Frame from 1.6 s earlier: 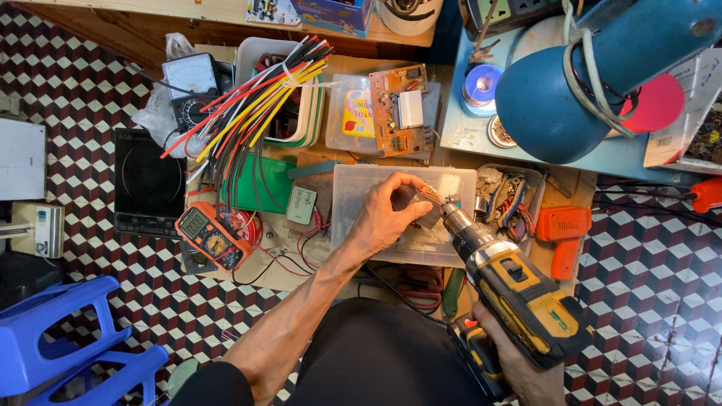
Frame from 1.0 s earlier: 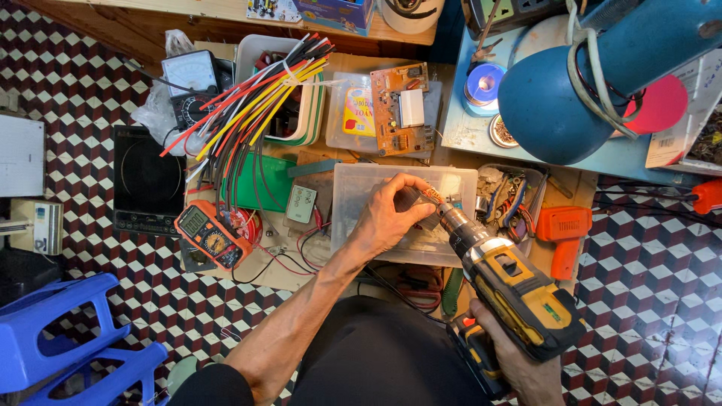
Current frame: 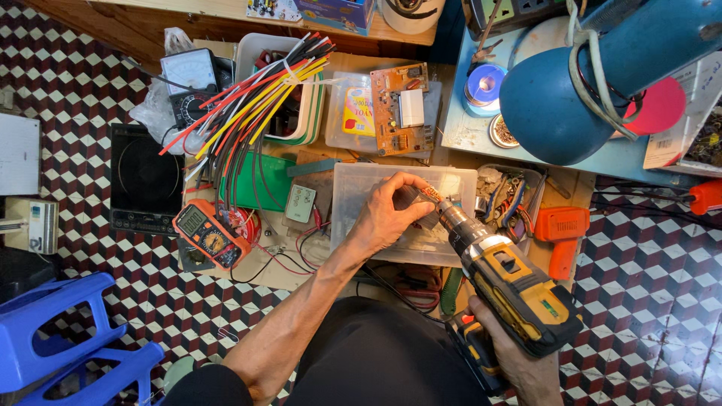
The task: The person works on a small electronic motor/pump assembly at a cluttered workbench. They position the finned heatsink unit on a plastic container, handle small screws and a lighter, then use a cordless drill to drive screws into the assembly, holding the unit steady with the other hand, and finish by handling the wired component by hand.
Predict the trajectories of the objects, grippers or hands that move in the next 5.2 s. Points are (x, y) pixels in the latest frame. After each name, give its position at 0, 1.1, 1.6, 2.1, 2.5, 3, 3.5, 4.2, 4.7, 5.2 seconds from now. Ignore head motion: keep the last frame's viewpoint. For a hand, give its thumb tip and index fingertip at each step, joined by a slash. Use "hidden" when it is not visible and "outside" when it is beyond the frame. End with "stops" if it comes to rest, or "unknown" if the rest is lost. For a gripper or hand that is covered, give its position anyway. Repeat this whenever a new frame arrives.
right hand: (478, 310)/(483, 302) (491, 315)/(471, 293) (485, 312)/(484, 296) (478, 321)/(472, 303) (481, 302)/(484, 289) (481, 299)/(483, 288) (481, 298)/(483, 285) (469, 319)/(468, 298) (485, 315)/(471, 299) (481, 305)/(485, 295)

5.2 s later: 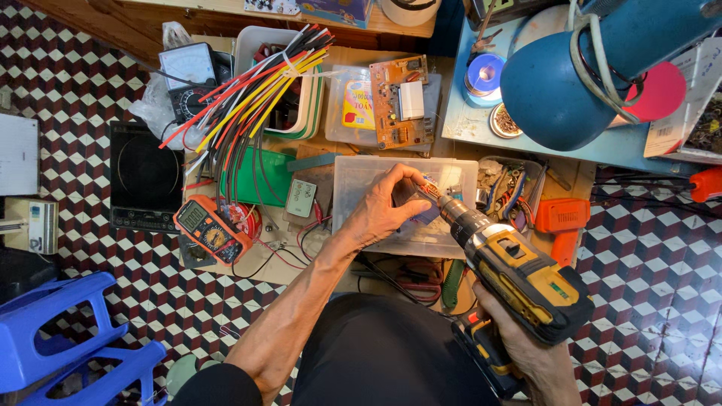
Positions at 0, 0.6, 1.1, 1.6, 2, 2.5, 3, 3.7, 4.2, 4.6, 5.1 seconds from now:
yellow and black cordless drill: (523, 276) (524, 277) (510, 285) (512, 280) (517, 286) (524, 295) (519, 286) (511, 287) (506, 283) stops
thin metal drill bit: hidden hidden hidden hidden hidden (452, 199) (443, 189) (435, 198) stops
left hand: (427, 206)/(423, 186) (429, 207)/(423, 187) (435, 208)/(428, 178) (434, 207)/(428, 177) (436, 206)/(429, 178) (422, 199)/(422, 170) (413, 195)/(416, 170) (422, 206)/(419, 181) (425, 205)/(420, 181) (426, 206)/(409, 180) (428, 209)/(410, 177)
right hand: (481, 295)/(485, 286) (481, 298)/(483, 290) (474, 310)/(473, 293) (469, 302)/(476, 285) (478, 307)/(483, 289) (485, 309)/(491, 296) (478, 298)/(483, 282) (469, 307)/(468, 298) (470, 302)/(472, 295) stops

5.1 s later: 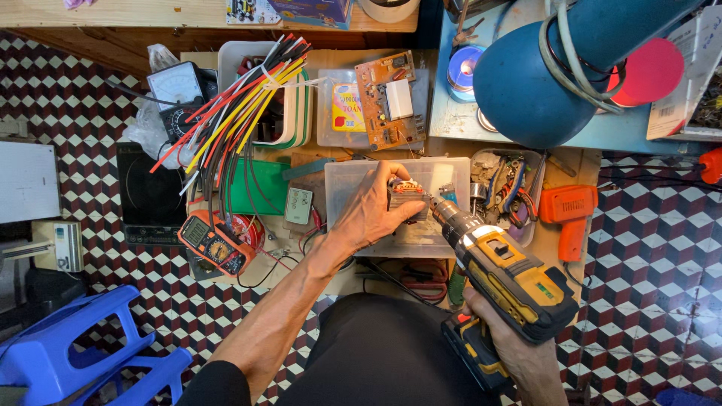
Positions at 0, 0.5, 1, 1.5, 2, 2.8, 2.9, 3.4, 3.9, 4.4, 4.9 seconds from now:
left hand: (422, 206)/(402, 174) (417, 209)/(412, 172) (416, 209)/(413, 179) stops
right hand: (472, 298)/(474, 288) (468, 295)/(470, 289) (466, 299)/(471, 294) (466, 313)/(459, 299) (466, 298)/(467, 292) (477, 289)/(478, 279) (478, 288)/(478, 278) stops

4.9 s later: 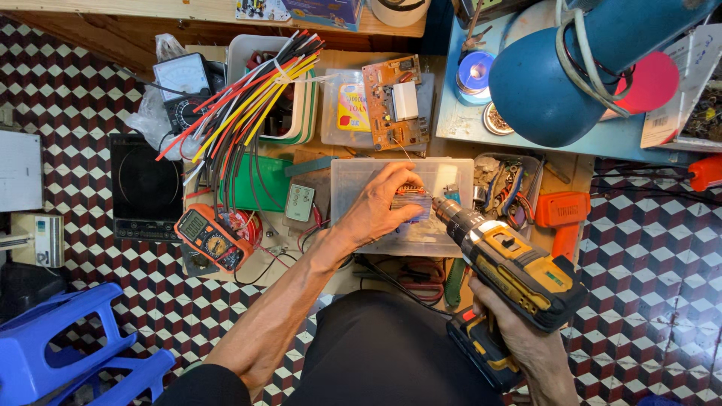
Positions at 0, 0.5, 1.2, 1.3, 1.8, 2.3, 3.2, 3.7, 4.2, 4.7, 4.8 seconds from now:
right hand: (475, 284)/(475, 273) (476, 283)/(476, 273) (474, 286)/(474, 278) (472, 285)/(472, 278) (476, 292)/(480, 272) (483, 305)/(463, 286) (473, 304)/(458, 288) (475, 301)/(465, 292) (482, 303)/(465, 289) (476, 292)/(478, 282) (476, 293)/(477, 281)

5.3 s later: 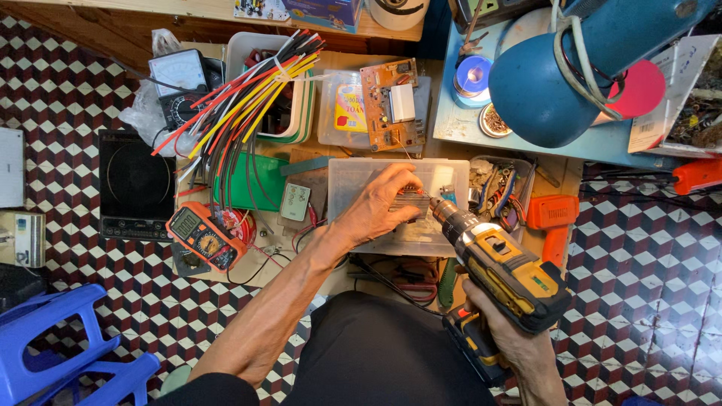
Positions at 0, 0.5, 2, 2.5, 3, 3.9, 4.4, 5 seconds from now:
yellow and black cordless drill: (502, 270) (503, 269) (499, 267) (494, 267) (506, 277) (544, 308) (558, 317) (544, 359)
small metal transformer unit: (410, 200) (410, 200) (409, 201) (408, 202) (409, 200) (421, 207) (423, 199) (422, 223)
thin metal drill bit: (426, 196) (427, 196) (425, 197) (425, 196) (431, 198) (468, 201) (472, 199) (476, 230)
clear plastic container: (398, 208) (398, 208) (398, 208) (398, 208) (398, 208) (401, 208) (403, 210) (406, 231)
left hand: (418, 213)/(418, 188) (416, 213)/(418, 187) (415, 211)/(417, 181) (415, 211)/(418, 182) (420, 211)/(418, 178) (422, 216)/(423, 176) (437, 194)/(422, 165) (458, 202)/(463, 207)
right hand: (470, 292)/(471, 282) (469, 293)/(470, 281) (464, 286)/(467, 273) (459, 300)/(451, 284) (471, 299)/(473, 287) (498, 314)/(502, 300) (509, 318)/(517, 290) (499, 351)/(509, 328)

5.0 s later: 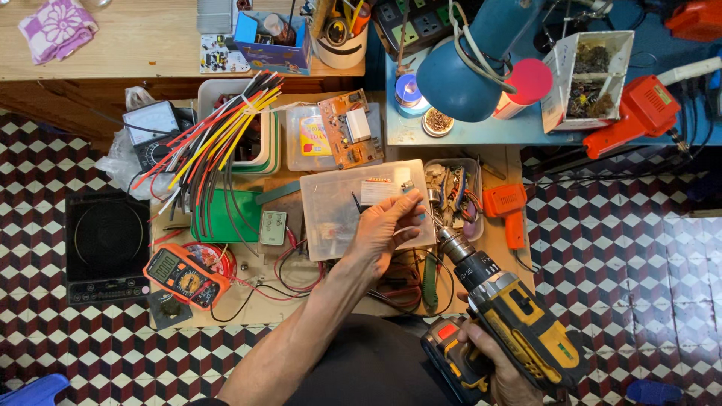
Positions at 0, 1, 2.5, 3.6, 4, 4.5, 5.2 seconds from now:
yellow and black cordless drill: (513, 321) (521, 355) (523, 290) (482, 249) (482, 246) (488, 260) (488, 260)
thin metal drill bit: (434, 221) (470, 248) (293, 235) (307, 299) (293, 280) (279, 241) (270, 274)
left hand: (413, 196)/(418, 202) (511, 258)/(517, 268) (301, 241)/(315, 234) (307, 296)/(308, 292) (297, 271)/(295, 274) (275, 243)/(280, 236) (273, 275)/(272, 280)
right hand: (475, 324)/(480, 302) (490, 345)/(496, 335) (520, 276)/(510, 266) (466, 253)/(478, 256) (482, 249)/(500, 244) (435, 246)/(436, 248) (401, 282)/(409, 275)

